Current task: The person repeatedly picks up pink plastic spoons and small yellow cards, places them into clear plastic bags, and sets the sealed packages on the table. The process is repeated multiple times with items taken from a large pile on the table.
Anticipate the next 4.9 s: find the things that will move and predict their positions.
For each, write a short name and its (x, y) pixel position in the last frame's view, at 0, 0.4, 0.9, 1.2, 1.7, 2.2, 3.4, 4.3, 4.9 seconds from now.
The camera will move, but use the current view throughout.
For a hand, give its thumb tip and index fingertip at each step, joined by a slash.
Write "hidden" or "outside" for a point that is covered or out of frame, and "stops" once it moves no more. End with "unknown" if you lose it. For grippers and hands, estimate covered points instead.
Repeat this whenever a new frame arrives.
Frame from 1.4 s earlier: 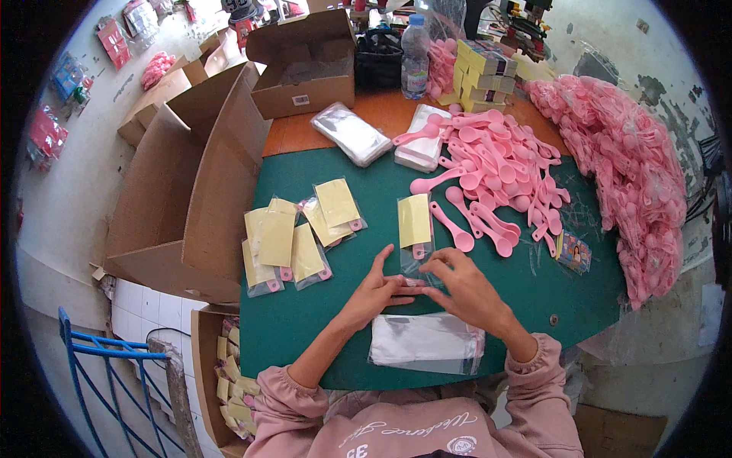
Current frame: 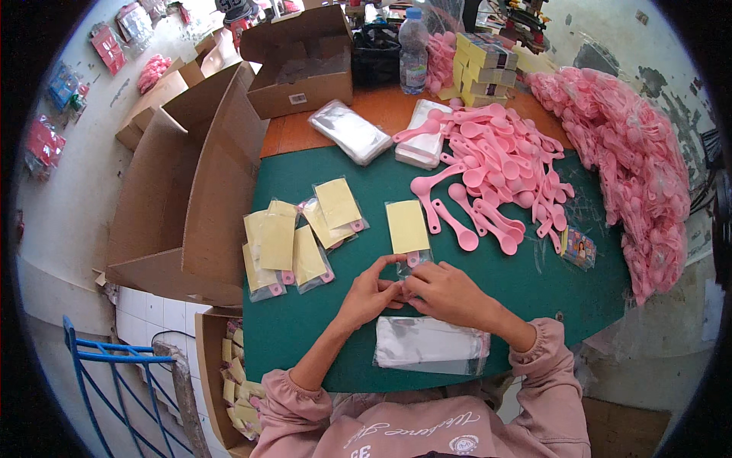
clear packet with pink spoon and yellow card: (408, 235) (407, 235) (417, 237) (404, 238) (411, 243) (407, 241) (309, 213) stops
pink plastic spoon: (455, 226) (455, 226) (455, 226) (455, 226) (455, 226) (455, 226) (451, 220) (480, 245) (480, 234)
clear plastic bag: hidden hidden hidden hidden hidden hidden (431, 336) (431, 315) (436, 287)
left hand: (400, 284)/(402, 259) (397, 283)/(399, 258) (408, 276)/(415, 264) (397, 276)/(403, 269) (399, 282)/(401, 273) (397, 274)/(391, 275) (366, 271)/(357, 248) (436, 289)/(433, 277) (426, 267)/(422, 261)
right hand: (412, 301)/(413, 291) (412, 296)/(414, 291) (599, 181)/(600, 181) (469, 273)/(472, 232) (433, 272)/(436, 262) (430, 261)/(434, 263) (451, 227)/(454, 215) (493, 209)/(490, 202) (496, 216)/(498, 209)

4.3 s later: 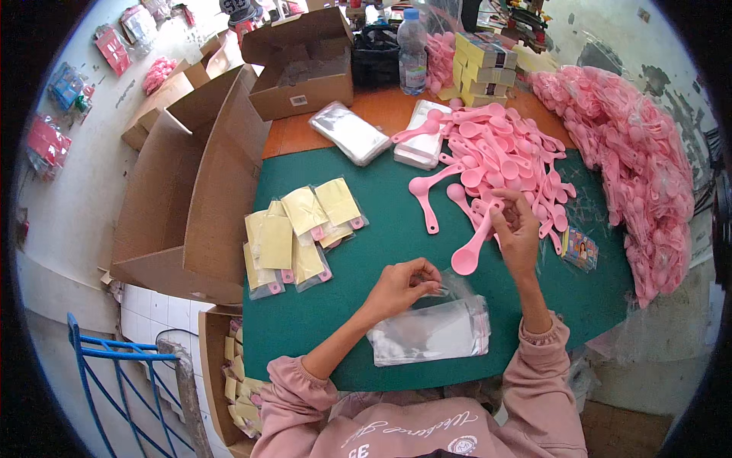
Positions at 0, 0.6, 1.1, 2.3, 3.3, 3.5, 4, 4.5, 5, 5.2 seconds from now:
pink plastic spoon: (477, 242) (477, 230) (467, 244) (406, 272) (399, 293) (397, 290) (393, 286) (410, 291) (423, 264) (429, 237)
clear plastic bag: (429, 311) (434, 284) (424, 276) (414, 251) (419, 282) (419, 282) (414, 281) (418, 283) (432, 257) (441, 234)
yellow-backed picture card: hidden hidden hidden (579, 247) (468, 245) (463, 247) (458, 254) (426, 275) (431, 254) (438, 229)
left hand: (434, 286)/(432, 274) (425, 264)/(422, 257) (416, 253)/(413, 245) (409, 230)/(431, 239) (426, 256)/(437, 264) (425, 257)/(432, 269) (420, 254)/(427, 262) (440, 266)/(434, 222) (404, 266)/(410, 233) (399, 252)/(385, 218)
right hand: (492, 206)/(490, 199) (496, 213)/(498, 205) (479, 223)/(482, 219) (588, 239)/(596, 238) (504, 238)/(504, 226) (497, 241)/(497, 230) (491, 245)/(488, 234) (445, 267)/(455, 259) (454, 249)/(460, 247) (451, 238)/(457, 229)

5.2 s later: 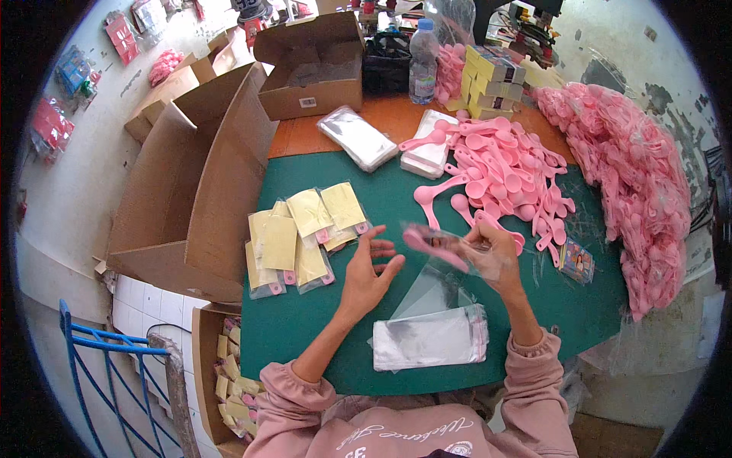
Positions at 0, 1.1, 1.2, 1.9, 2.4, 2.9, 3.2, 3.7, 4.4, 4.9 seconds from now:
pink plastic spoon: (435, 248) (413, 261) (413, 261) (418, 255) (418, 257) (425, 266) (426, 268) (421, 269) (380, 243) hidden
clear plastic bag: (444, 246) (404, 245) (404, 245) (407, 241) (408, 242) (414, 246) (412, 245) (407, 246) (369, 223) (367, 215)
yellow-backed picture card: (440, 242) (403, 237) (403, 236) (404, 232) (406, 233) (413, 238) (412, 241) (406, 242) (366, 219) (366, 211)
pink plastic spoon: (429, 211) (429, 211) (429, 211) (429, 211) (429, 211) (429, 211) (429, 211) (429, 211) (431, 211) (472, 210)
left hand: (401, 262)/(388, 228) (393, 280)/(385, 257) (393, 279)/(385, 256) (399, 283)/(389, 248) (401, 280)/(416, 273) (399, 286)/(402, 270) (402, 283)/(397, 277) (398, 275)/(389, 275) (366, 257)/(356, 233) (431, 278)/(429, 256)
right hand: (453, 250)/(459, 242) (410, 300)/(412, 292) (410, 300)/(411, 291) (497, 262)/(502, 257) (448, 282)/(447, 249) (435, 277)/(435, 267) (432, 275)/(434, 272) (432, 265)/(437, 262) (431, 229)/(434, 208) (485, 219)/(487, 206)

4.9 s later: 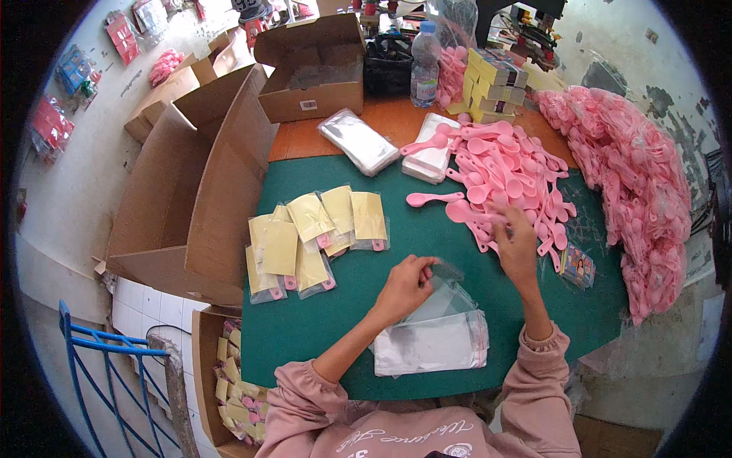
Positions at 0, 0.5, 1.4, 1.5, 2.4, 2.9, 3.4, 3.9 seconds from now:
pink plastic spoon: (475, 215) (465, 245) (393, 297) (391, 295) (396, 297) (404, 306) (430, 272) (434, 267)
clear plastic bag: (432, 292) (421, 293) (415, 277) (415, 273) (414, 291) (422, 304) (437, 269) (421, 251)
yellow-backed picture card: (578, 266) (578, 266) (578, 266) (572, 266) (457, 264) (435, 296) (434, 261) (421, 237)
left hand: (432, 283)/(431, 260) (428, 264)/(428, 253) (416, 250)/(434, 262) (412, 248)/(433, 260) (424, 257)/(434, 269) (439, 280)/(444, 255) (405, 283)/(416, 242) (407, 270)/(399, 249)
right hand: (488, 224)/(489, 211) (487, 231)/(498, 219) (515, 257)/(508, 242) (553, 247)/(556, 236) (476, 250)/(484, 243) (447, 280)/(458, 271) (460, 264)/(465, 260) (439, 286)/(436, 261)

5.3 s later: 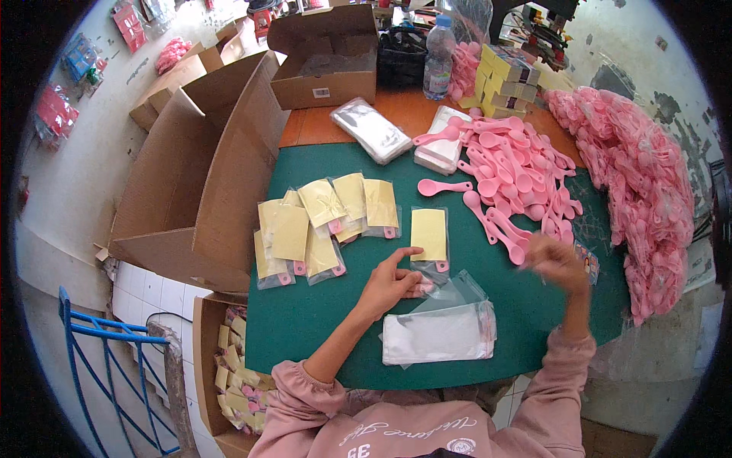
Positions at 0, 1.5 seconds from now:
left hand: (417, 275)/(417, 252) (425, 279)/(417, 274)
right hand: (533, 266)/(536, 258) (455, 269)/(455, 269)

